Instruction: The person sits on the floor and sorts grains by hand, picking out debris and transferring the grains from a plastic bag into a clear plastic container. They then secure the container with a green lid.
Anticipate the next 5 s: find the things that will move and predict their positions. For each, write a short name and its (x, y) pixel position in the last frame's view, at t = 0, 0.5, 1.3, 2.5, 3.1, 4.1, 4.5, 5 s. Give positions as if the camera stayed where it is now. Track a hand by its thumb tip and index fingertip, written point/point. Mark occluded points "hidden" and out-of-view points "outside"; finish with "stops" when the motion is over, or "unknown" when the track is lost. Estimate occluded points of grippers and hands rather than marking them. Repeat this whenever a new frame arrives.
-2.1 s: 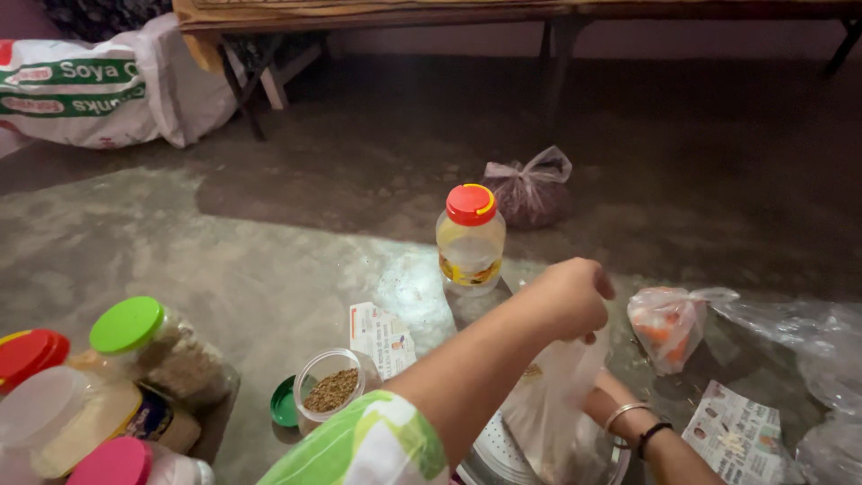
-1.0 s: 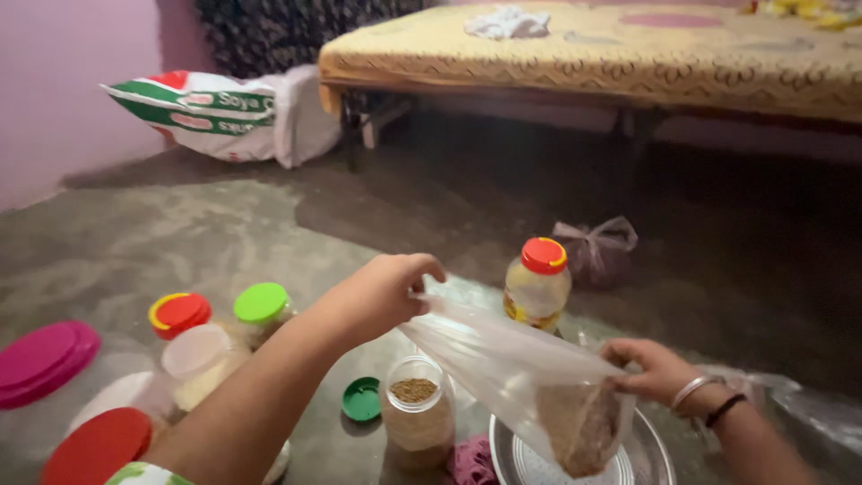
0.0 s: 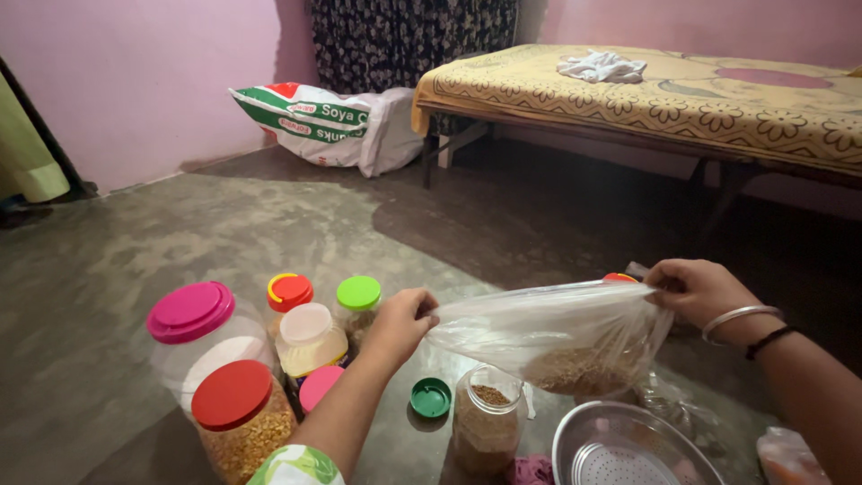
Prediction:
translucent plastic bag of grains: (559, 337) (553, 335) (553, 339) (567, 333) (579, 339) (640, 386) (696, 451) (753, 451)
left hand: (436, 321)/(432, 309) (425, 328)/(422, 319) (430, 337)/(426, 327) (441, 339)/(437, 329) (453, 322)/(448, 312) (611, 274)/(615, 266) (746, 345)/(752, 349) (795, 387)/(792, 379)
right hand: (646, 296)/(650, 288) (636, 288)/(636, 275) (637, 285)/(637, 269) (652, 269)/(647, 250) (678, 296)/(673, 283) (698, 425)/(696, 419) outside/(693, 478) (775, 419)/(804, 401)

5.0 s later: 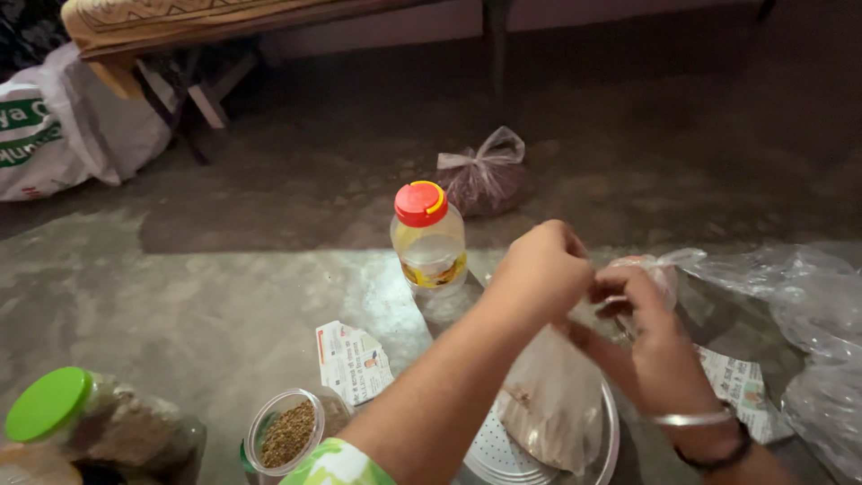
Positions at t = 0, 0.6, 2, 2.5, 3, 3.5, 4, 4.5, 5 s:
translucent plastic bag of grains: (552, 393) (539, 384) (473, 378) (355, 306) (338, 291) (416, 417) stops
round steel colander: (536, 423) (536, 423) (536, 423) (536, 423) (595, 322) (483, 209) (241, 305) (196, 295) (236, 320)
left hand: (578, 272)/(576, 259) (515, 262)/(515, 241) (538, 320)/(512, 250) (331, 156)/(353, 155) (336, 190)/(370, 172) (330, 292)/(310, 279) (44, 416)/(168, 343) (141, 405)/(156, 375) (205, 454)/(195, 438)
right hand: (566, 329)/(590, 286) (592, 296)/(586, 293) (530, 319)/(497, 245) (582, 384)/(600, 339) (697, 344)/(705, 319) (608, 241)/(621, 201) (417, 277)/(425, 229) (347, 301)/(367, 264) (364, 345)/(363, 312)

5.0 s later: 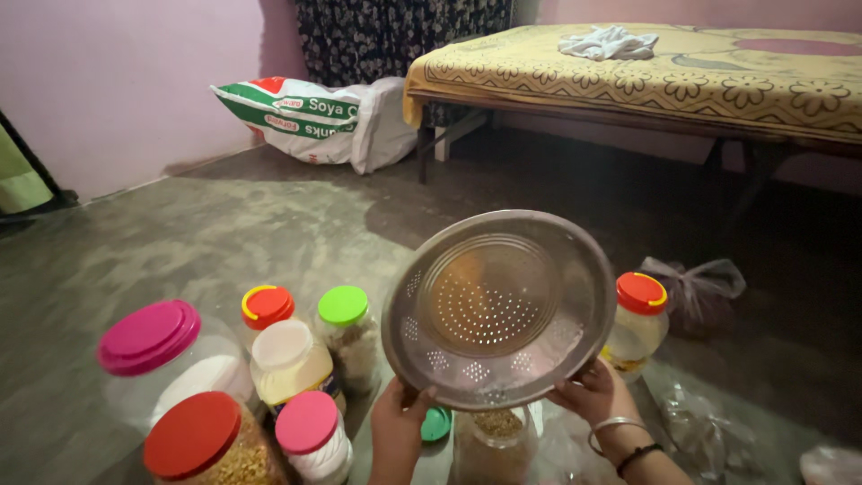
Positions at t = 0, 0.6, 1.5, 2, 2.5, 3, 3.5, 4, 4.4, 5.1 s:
translucent plastic bag of grains: (638, 457) (638, 457) (638, 457) (647, 427) (722, 431) outside (675, 464) outside outside outside
round steel colander: (498, 310) (509, 332) (761, 444) outside outside outside stops
left hand: (432, 390)/(425, 376) (431, 397)/(421, 395) (624, 453)/(578, 376) (657, 335)/(662, 312) (766, 315)/(755, 301) (598, 429)/(592, 413) (618, 418)/(612, 398) outside/(541, 469) outside outside/(553, 481)
right hand: (559, 379)/(564, 352) (562, 386)/(571, 357) outside outside outside outside outside outside/(693, 474) (699, 460)/(681, 436) (694, 436)/(690, 429)

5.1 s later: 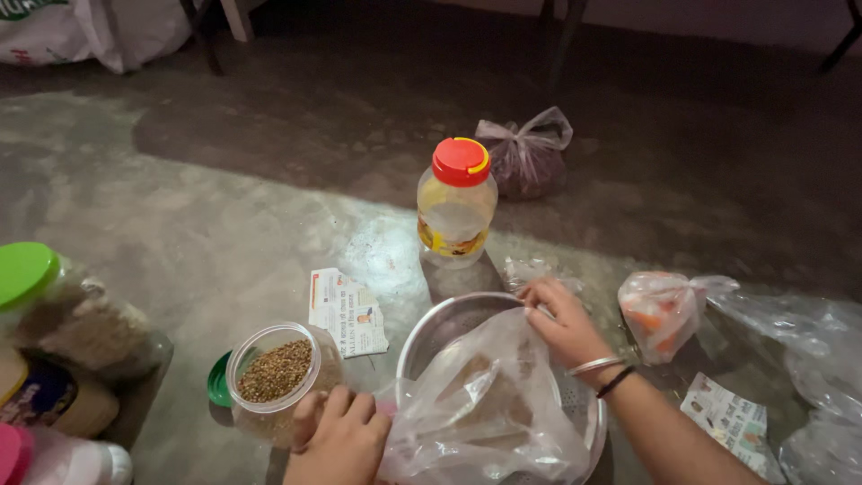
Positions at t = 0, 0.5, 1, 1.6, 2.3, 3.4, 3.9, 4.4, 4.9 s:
left hand: (385, 469)/(381, 422) (362, 460)/(369, 446) (362, 461)/(368, 435) (384, 479)/(377, 420) (378, 426)/(386, 392) (475, 327)/(479, 320) (472, 360)/(500, 325) (473, 332)/(478, 315) (460, 372)/(459, 352)
right hand: (524, 323)/(521, 316) (525, 341)/(515, 320) (516, 332)/(511, 326) (526, 332)/(528, 322) (530, 330)/(537, 328) (547, 372)/(549, 367) (520, 355)/(526, 350) (528, 363)/(529, 349) (551, 447)/(521, 408)

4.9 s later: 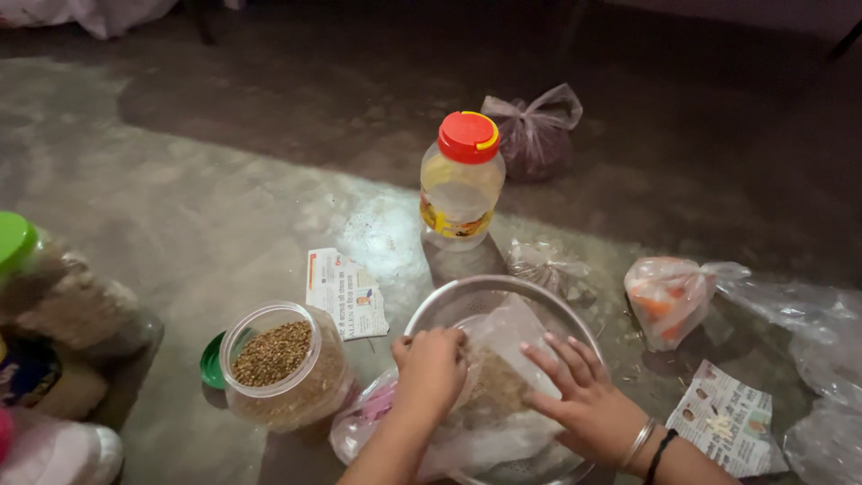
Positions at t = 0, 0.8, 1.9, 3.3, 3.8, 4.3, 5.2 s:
translucent plastic bag of grains: (482, 391) (493, 390) (320, 268) (244, 272) (235, 293) (210, 301) (185, 297)
left hand: (465, 358)/(463, 338) (391, 423)/(394, 400) outside (34, 301)/(32, 296) (69, 319)/(68, 321) (81, 328)/(72, 324) (91, 329)/(91, 329)
right hand: (557, 436)/(528, 395) (567, 334)/(557, 307) (524, 76)/(513, 80) (386, 56)/(383, 66) (327, 94)/(329, 98) (267, 92)/(277, 94) (184, 45)/(210, 48)

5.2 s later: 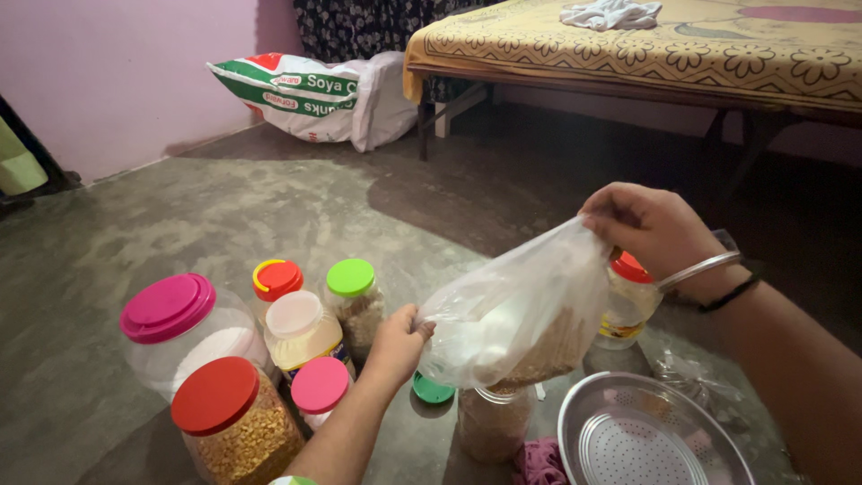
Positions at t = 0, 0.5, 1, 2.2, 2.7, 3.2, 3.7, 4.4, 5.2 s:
translucent plastic bag of grains: (512, 317) (512, 316) (510, 311) (483, 330) (480, 323) (477, 325) (474, 331) (497, 324) (487, 325)
left hand: (432, 323)/(426, 324) (432, 326)/(430, 328) (431, 331)/(433, 332) (425, 348)/(428, 352) (427, 348)/(432, 353) (430, 354)/(431, 360) (429, 352)/(431, 353) (412, 368)/(417, 367) (429, 353)/(435, 354)
right hand: (586, 222)/(583, 220) (578, 224)/(576, 216) (560, 216)/(556, 205) (507, 250)/(509, 244) (507, 240)/(506, 231) (508, 249)/(505, 244) (504, 249)/(504, 246) (551, 241)/(543, 234) (551, 234)/(547, 228)

